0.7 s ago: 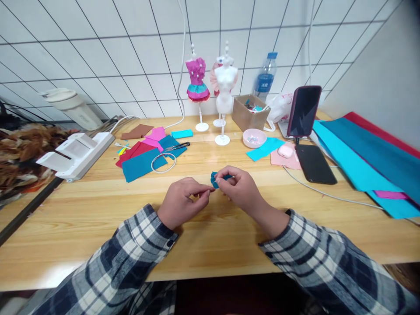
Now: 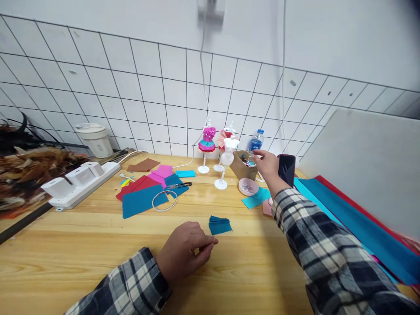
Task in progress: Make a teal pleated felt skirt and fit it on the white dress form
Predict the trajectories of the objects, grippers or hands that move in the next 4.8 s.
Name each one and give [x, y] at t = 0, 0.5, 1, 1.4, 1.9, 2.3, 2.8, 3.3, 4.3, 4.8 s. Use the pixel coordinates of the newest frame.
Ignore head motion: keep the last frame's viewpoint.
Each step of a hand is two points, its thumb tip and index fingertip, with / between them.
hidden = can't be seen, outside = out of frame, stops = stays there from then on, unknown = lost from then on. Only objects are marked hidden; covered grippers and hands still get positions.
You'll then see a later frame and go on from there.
left hand: [209, 242]/[219, 244] [210, 243]/[220, 245] [208, 239]/[219, 239] [209, 238]/[218, 239] [215, 239]/[219, 243] [213, 236]/[219, 226] [253, 260]/[245, 244] [254, 257]/[244, 242] [249, 249]/[244, 239] [254, 248]/[247, 237]
right hand: [255, 155]/[254, 152] [256, 162]/[250, 158] [234, 195]/[230, 199] [215, 236]/[214, 232] [219, 240]/[215, 241] [249, 218]/[245, 219] [249, 222]/[245, 225] [253, 226]/[245, 227] [262, 230]/[247, 226] [260, 230]/[246, 225]

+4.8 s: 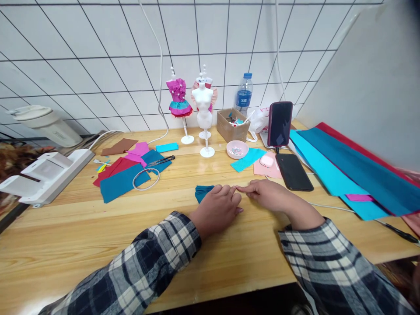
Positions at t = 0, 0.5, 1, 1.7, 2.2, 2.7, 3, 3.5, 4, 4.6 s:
small teal pleated felt piece: [203, 192] [203, 192] [203, 192] [210, 193] [207, 194] [209, 195] [210, 198] [208, 203] [208, 203] [203, 200]
left hand: [241, 210]/[235, 200] [233, 207]/[234, 192] [196, 194]/[195, 185] [206, 190]/[206, 189] [207, 190]/[207, 192] [208, 190]/[208, 193] [209, 193]/[209, 194] [211, 195]/[212, 197] [211, 194]/[211, 196] [209, 192]/[208, 193]
right hand: [249, 192]/[234, 189] [248, 190]/[239, 187] [228, 180]/[223, 177] [219, 187]/[217, 188] [237, 175]/[237, 171] [238, 185]/[236, 186] [229, 185]/[225, 188] [217, 194]/[213, 196] [219, 195]/[212, 194] [225, 195]/[212, 193]

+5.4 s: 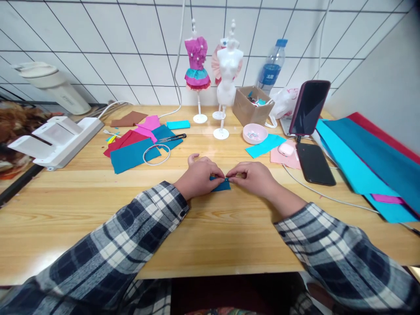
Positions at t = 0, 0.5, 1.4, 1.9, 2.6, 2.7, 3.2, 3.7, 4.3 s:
small teal pleated felt piece: [222, 184] [222, 181] [224, 182] [225, 182] [227, 171] [225, 171] [224, 176] stops
left hand: [222, 180]/[223, 181] [217, 176]/[218, 179] [215, 179]/[216, 184] [217, 179]/[216, 184] [222, 171]/[220, 173] [222, 171]/[220, 173] [222, 179]/[221, 180] stops
right hand: [229, 179]/[226, 177] [232, 178]/[226, 172] [236, 182]/[232, 185] [238, 170]/[232, 169] [227, 175]/[226, 163] [228, 173]/[228, 169] [229, 177]/[229, 180] stops

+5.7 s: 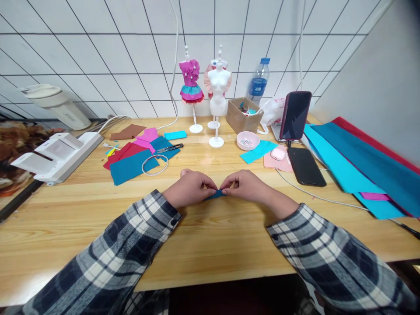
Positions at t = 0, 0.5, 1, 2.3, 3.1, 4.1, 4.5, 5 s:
small teal pleated felt piece: [217, 193] [219, 190] [218, 190] [218, 189] [222, 180] [213, 186] [211, 185] [215, 187]
left hand: [217, 191]/[217, 193] [217, 189]/[218, 190] [215, 189]/[217, 190] [215, 185]/[214, 189] [218, 182]/[217, 183] [213, 185]/[214, 188] [212, 184]/[213, 186] [215, 184]/[216, 188]
right hand: [222, 192]/[219, 191] [222, 187]/[219, 186] [226, 188]/[223, 189] [225, 186]/[221, 185] [223, 185]/[219, 174] [247, 173]/[243, 174] [245, 173]/[243, 175] [223, 182]/[221, 183]

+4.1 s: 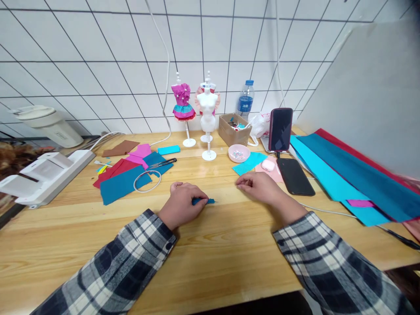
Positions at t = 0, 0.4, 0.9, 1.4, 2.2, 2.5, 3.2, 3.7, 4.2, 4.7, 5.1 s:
small teal pleated felt piece: [206, 201] [205, 200] [209, 202] [211, 198] [212, 197] [211, 200] [211, 201] [207, 208] [203, 210] stops
right hand: [239, 186]/[236, 186] [238, 185]/[236, 188] [216, 196]/[214, 197] [217, 198]/[214, 200] [216, 197]/[214, 198] [216, 202]/[214, 203] [216, 199]/[213, 200] [217, 199]/[213, 200] [224, 201]/[214, 202] [221, 203]/[213, 205] [223, 204]/[212, 206]

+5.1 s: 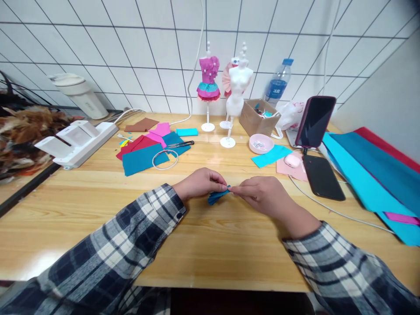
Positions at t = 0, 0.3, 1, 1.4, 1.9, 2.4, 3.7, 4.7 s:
small teal pleated felt piece: [218, 196] [215, 196] [225, 190] [223, 185] [224, 188] [220, 171] [249, 146] [228, 170]
bare white dress form: [236, 101] [236, 101] [236, 101] [236, 101] [236, 101] [236, 101] [236, 101] [216, 157]
left hand: [229, 189]/[226, 191] [226, 191]/[223, 191] [225, 190]/[224, 191] [218, 186]/[219, 185] [216, 186]/[215, 190] [217, 172]/[217, 170] [228, 126]/[211, 114] [213, 125]/[231, 137]
right hand: [239, 192]/[227, 192] [238, 194]/[226, 195] [230, 189]/[226, 186] [233, 185]/[231, 184] [238, 189]/[226, 185] [228, 169]/[224, 163] [251, 134]/[246, 133] [224, 147]/[234, 132]

